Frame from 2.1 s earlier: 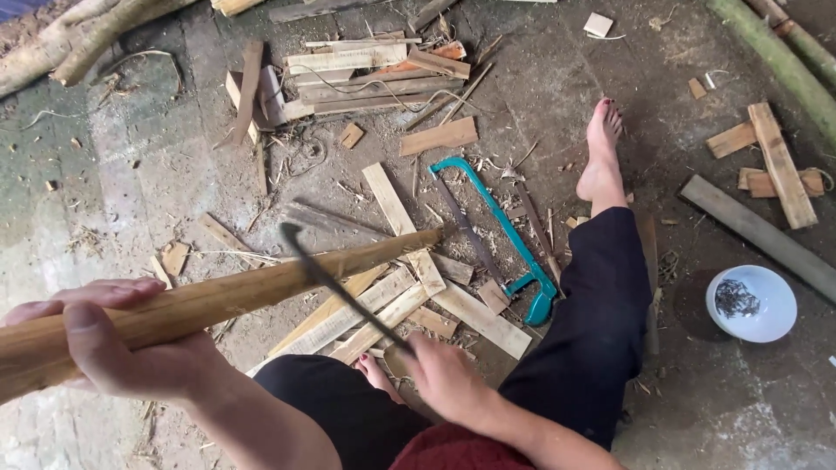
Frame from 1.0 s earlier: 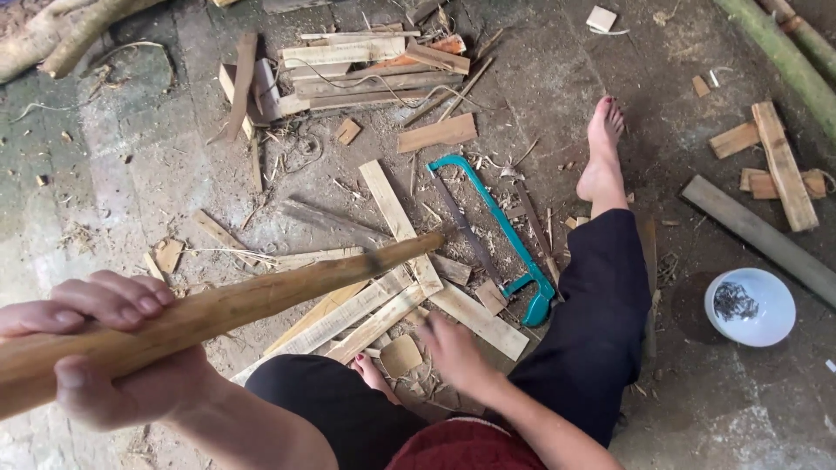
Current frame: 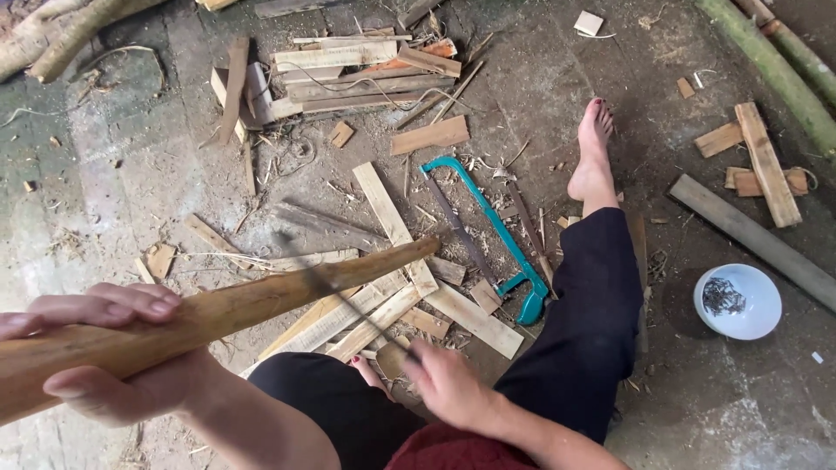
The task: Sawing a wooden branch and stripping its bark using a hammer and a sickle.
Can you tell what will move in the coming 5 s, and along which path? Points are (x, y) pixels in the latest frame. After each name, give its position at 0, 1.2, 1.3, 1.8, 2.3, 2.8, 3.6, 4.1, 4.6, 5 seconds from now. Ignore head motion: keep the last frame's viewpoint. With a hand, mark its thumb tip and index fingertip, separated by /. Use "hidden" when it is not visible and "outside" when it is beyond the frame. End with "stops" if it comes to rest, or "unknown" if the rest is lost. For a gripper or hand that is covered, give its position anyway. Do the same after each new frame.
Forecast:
sickle with dark curved blade: (350, 304) (324, 326) (361, 288) (398, 273) (395, 283) (358, 298) (367, 285) (360, 299) stops
left hand: (56, 386)/(20, 314) (93, 334)/(66, 298) (103, 334)/(74, 300) (81, 348)/(64, 305) (79, 395)/(81, 319) (64, 359)/(22, 307) (105, 335)/(44, 306) (107, 346)/(58, 307) (129, 322)/(64, 302) (131, 327)/(62, 311)
right hand: (402, 360)/(406, 363) (398, 389)/(404, 383) (410, 350)/(411, 350) (423, 325)/(428, 335) (422, 332)/(425, 337) (410, 360)/(410, 351) (416, 345)/(419, 344) (412, 364)/(413, 357) (412, 362)/(412, 355) (406, 357)/(408, 356)

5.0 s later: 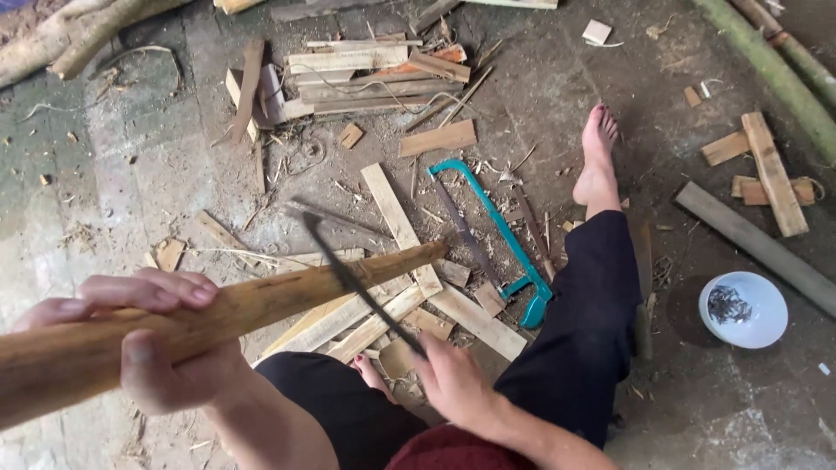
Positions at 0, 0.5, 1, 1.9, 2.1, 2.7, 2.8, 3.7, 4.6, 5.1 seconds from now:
stripped wooden branch: (222, 315) (221, 323) (223, 297) (226, 293) (230, 296) (233, 296) (238, 290) (221, 291) (230, 296) (236, 290)
sickle with dark curved blade: (363, 294) (337, 318) (355, 296) (358, 288) (432, 267) (432, 269) (387, 276) (365, 285) (358, 295) (372, 287)
left hand: (136, 324)/(68, 308) (146, 338)/(61, 323) (48, 324)/(4, 285) (59, 340)/(33, 294) (77, 348)/(64, 302) (26, 384)/(36, 301) (15, 370)/(33, 291) (14, 349)/(44, 287) (13, 393)/(54, 308) (25, 352)/(63, 293)
right hand: (411, 354)/(414, 353) (415, 387)/(420, 379) (411, 356)/(415, 350) (413, 344)/(416, 333) (451, 310)/(450, 315) (448, 311)/(447, 317) (417, 324)/(414, 326) (408, 339)/(413, 337) (412, 354)/(421, 352) (416, 339)/(419, 342)

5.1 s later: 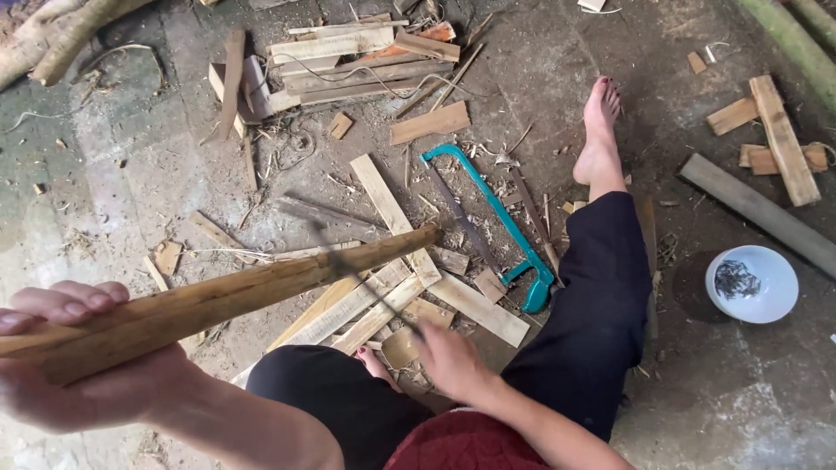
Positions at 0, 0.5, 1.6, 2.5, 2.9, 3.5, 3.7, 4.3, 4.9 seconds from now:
stripped wooden branch: (216, 299) (218, 300) (205, 301) (206, 308) (167, 318) (164, 309) (154, 315) (140, 332) (147, 330)
sickle with dark curved blade: (366, 285) (390, 274) (394, 261) (319, 311) (403, 270) (363, 301) (356, 303) (318, 319) (311, 331)
left hand: outside/(30, 314) outside/(34, 309) outside/(14, 315) (2, 399)/outside (75, 346)/(14, 303) outside outside outside outside
right hand: (413, 335)/(417, 338) (420, 321)/(421, 330) (424, 303)/(428, 296) (385, 367)/(377, 362) (426, 311)/(430, 314) (412, 333)/(406, 349) (398, 339)/(395, 353) (377, 363)/(354, 365) (376, 374)/(356, 375)

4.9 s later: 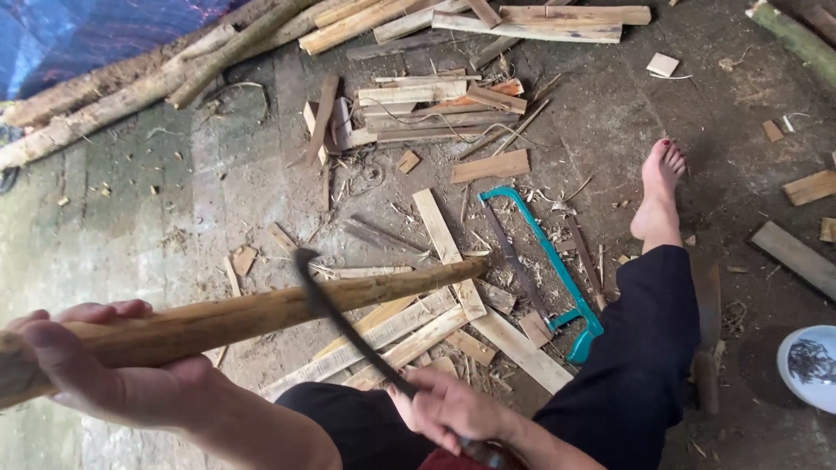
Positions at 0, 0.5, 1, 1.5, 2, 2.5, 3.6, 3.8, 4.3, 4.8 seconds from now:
stripped wooden branch: (235, 320) (231, 325) (229, 321) (235, 317) (236, 329) (235, 329) (232, 314) (229, 316) (235, 313) (256, 325)
sickle with dark curved blade: (362, 346) (404, 323) (400, 322) (346, 356) (397, 335) (399, 332) (400, 324) (392, 336) (400, 330) (369, 344)
left hand: (38, 332)/(22, 322) (37, 340)/(15, 334) (15, 343)/(1, 327) (22, 342)/(17, 320) (10, 381)/(37, 356) (12, 377)/(23, 355) (21, 332)/(3, 324) (23, 334)/(7, 317) (23, 336)/(35, 335) (44, 371)/(56, 352)
right hand: (418, 400)/(397, 397) (437, 361)/(426, 364) (437, 376)/(416, 356) (419, 417)/(416, 421) (433, 392)/(431, 387) (439, 399)/(423, 377) (435, 377)/(425, 369) (426, 391)/(402, 366) (429, 382)/(423, 373) (424, 407)/(399, 388)

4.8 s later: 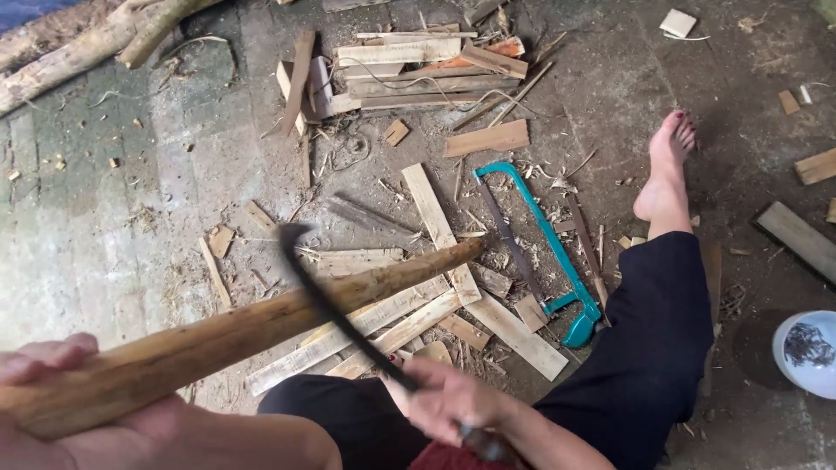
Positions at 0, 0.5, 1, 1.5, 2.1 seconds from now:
stripped wooden branch: (232, 336) (231, 329) (219, 311) (214, 316) (190, 338)
sickle with dark curved blade: (359, 342) (433, 317) (432, 301) (440, 317) (334, 374)
left hand: outside outside/(17, 363) outside/(11, 330) outside outside/(5, 348)
right hand: (420, 406)/(393, 387) (452, 349)/(442, 332) (451, 337)/(435, 323) (454, 348)/(440, 330) (421, 445)/(420, 432)

